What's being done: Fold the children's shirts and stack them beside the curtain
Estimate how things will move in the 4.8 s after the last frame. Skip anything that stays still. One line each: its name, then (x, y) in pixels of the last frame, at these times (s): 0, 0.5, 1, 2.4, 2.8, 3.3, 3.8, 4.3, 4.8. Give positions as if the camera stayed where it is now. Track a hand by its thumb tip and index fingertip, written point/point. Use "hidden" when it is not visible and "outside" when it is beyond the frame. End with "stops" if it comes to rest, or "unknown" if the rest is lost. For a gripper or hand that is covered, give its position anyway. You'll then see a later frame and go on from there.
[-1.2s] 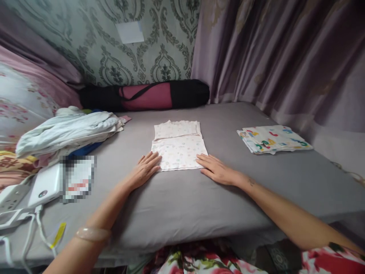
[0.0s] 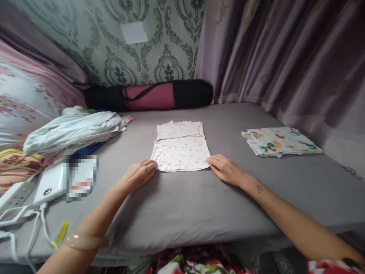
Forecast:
left hand: (155, 169)/(157, 170) (161, 172)/(162, 163) (148, 165)/(159, 160) (154, 142)/(157, 146) (156, 139)/(158, 140) (158, 140)/(157, 141) (160, 139)/(155, 137) (174, 147)/(173, 141) (175, 146)/(175, 139)
right hand: (212, 166)/(206, 166) (211, 154)/(206, 154) (215, 158)/(207, 156) (212, 135)/(208, 132) (209, 135)/(204, 130) (207, 135)/(205, 133) (206, 132)/(207, 132) (177, 146)/(176, 138) (179, 144)/(177, 137)

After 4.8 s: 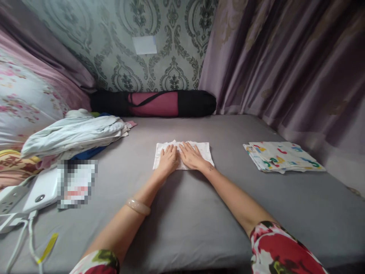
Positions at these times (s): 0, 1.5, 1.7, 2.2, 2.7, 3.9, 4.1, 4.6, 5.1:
left hand: (177, 155)/(177, 148) (174, 153)/(167, 146) (173, 152)/(166, 145) (169, 150)/(164, 146) (169, 152)/(167, 146) (150, 142)/(154, 139) (148, 142)/(153, 140) (147, 140)/(153, 141) (156, 140)/(160, 140)
right hand: (181, 153)/(179, 146) (193, 152)/(196, 144) (194, 151)/(197, 143) (197, 150)/(203, 143) (194, 151)/(197, 144) (173, 153)/(174, 145) (165, 152)/(168, 144) (159, 152)/(162, 145) (160, 151)/(160, 144)

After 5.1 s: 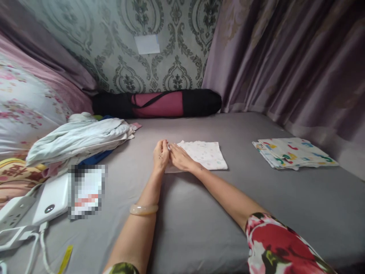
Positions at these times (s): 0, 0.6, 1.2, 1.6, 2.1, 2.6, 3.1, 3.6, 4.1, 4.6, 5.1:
white child's shirt with small pink print: (195, 156) (193, 156) (193, 156) (194, 156) (198, 147) (198, 148) (200, 156) (195, 155) stops
left hand: (165, 141)/(169, 141) (187, 148)/(187, 146) (178, 147)/(176, 145) (179, 147)/(176, 146) (180, 137)/(178, 137) (173, 151)/(180, 151) (172, 158)/(180, 161) (189, 157)/(190, 150) (190, 159)/(190, 152) (199, 166)/(193, 154) (198, 166)/(192, 155)
right hand: (170, 153)/(169, 146) (196, 148)/(195, 142) (210, 145)/(207, 145) (209, 144)/(208, 143) (219, 137)/(217, 135) (225, 151)/(215, 151) (218, 159)/(216, 161) (195, 153)/(193, 143) (193, 154)/(191, 146) (197, 153)/(198, 145) (200, 153)/(201, 145)

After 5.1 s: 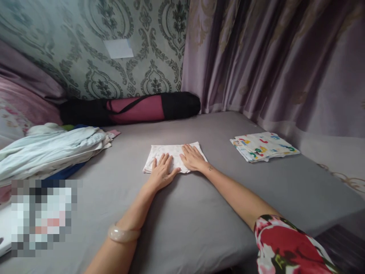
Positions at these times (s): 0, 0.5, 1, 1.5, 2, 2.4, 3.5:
left hand: (178, 168)/(173, 157) (165, 163)/(163, 156) (152, 159)/(154, 154) (143, 160)/(147, 154) (140, 160)/(145, 154) (139, 158)/(142, 153) (169, 164)/(165, 155)
right hand: (181, 155)/(183, 147) (190, 152)/(193, 145) (165, 155)/(168, 146) (159, 154)/(164, 146) (153, 155)/(156, 147) (144, 156)/(150, 147) (180, 159)/(180, 150)

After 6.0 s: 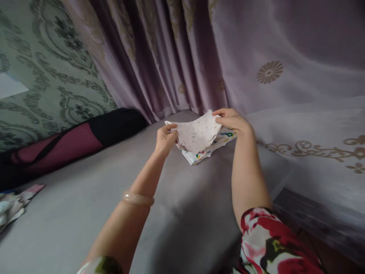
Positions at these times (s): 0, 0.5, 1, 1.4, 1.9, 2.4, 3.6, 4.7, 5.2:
white child's shirt with small pink print: (196, 136) (206, 133) (204, 138) (204, 138) (203, 141) (197, 141) stops
white long-sleeved child's shirt: (6, 207) (6, 207) (6, 207) (6, 207) (6, 207) (6, 207) (6, 207) outside outside
left hand: (177, 132)/(178, 126) (188, 136)/(186, 128) (188, 146)/(184, 140) (186, 144)/(184, 140) (186, 153)/(184, 145) (150, 171)/(149, 165) (93, 197)/(94, 196) outside unknown
right hand: (216, 120)/(211, 115) (228, 116)/(220, 115) (228, 124)/(221, 122) (229, 125)/(223, 121) (221, 123)/(219, 120) (213, 127)/(216, 127) (179, 144)/(181, 138) (94, 216)/(97, 201) (94, 217)/(97, 201)

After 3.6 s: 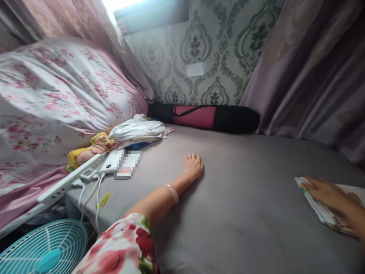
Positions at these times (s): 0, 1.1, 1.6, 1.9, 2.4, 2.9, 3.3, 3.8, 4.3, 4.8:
white long-sleeved child's shirt: (136, 132) (137, 129) (141, 128) (144, 127) (188, 125) (223, 142) (222, 136) (227, 151) (222, 173) (220, 173)
left hand: (201, 161)/(199, 160) (129, 130)/(128, 126) unknown
right hand: (299, 181)/(299, 174) (199, 174)/(199, 165) (199, 175)/(200, 165) (199, 174)/(199, 165) (204, 166)/(205, 157) (204, 163)/(205, 159) (219, 153)/(223, 141) (260, 143)/(256, 134) (242, 153)/(240, 153) (238, 155)/(236, 148)

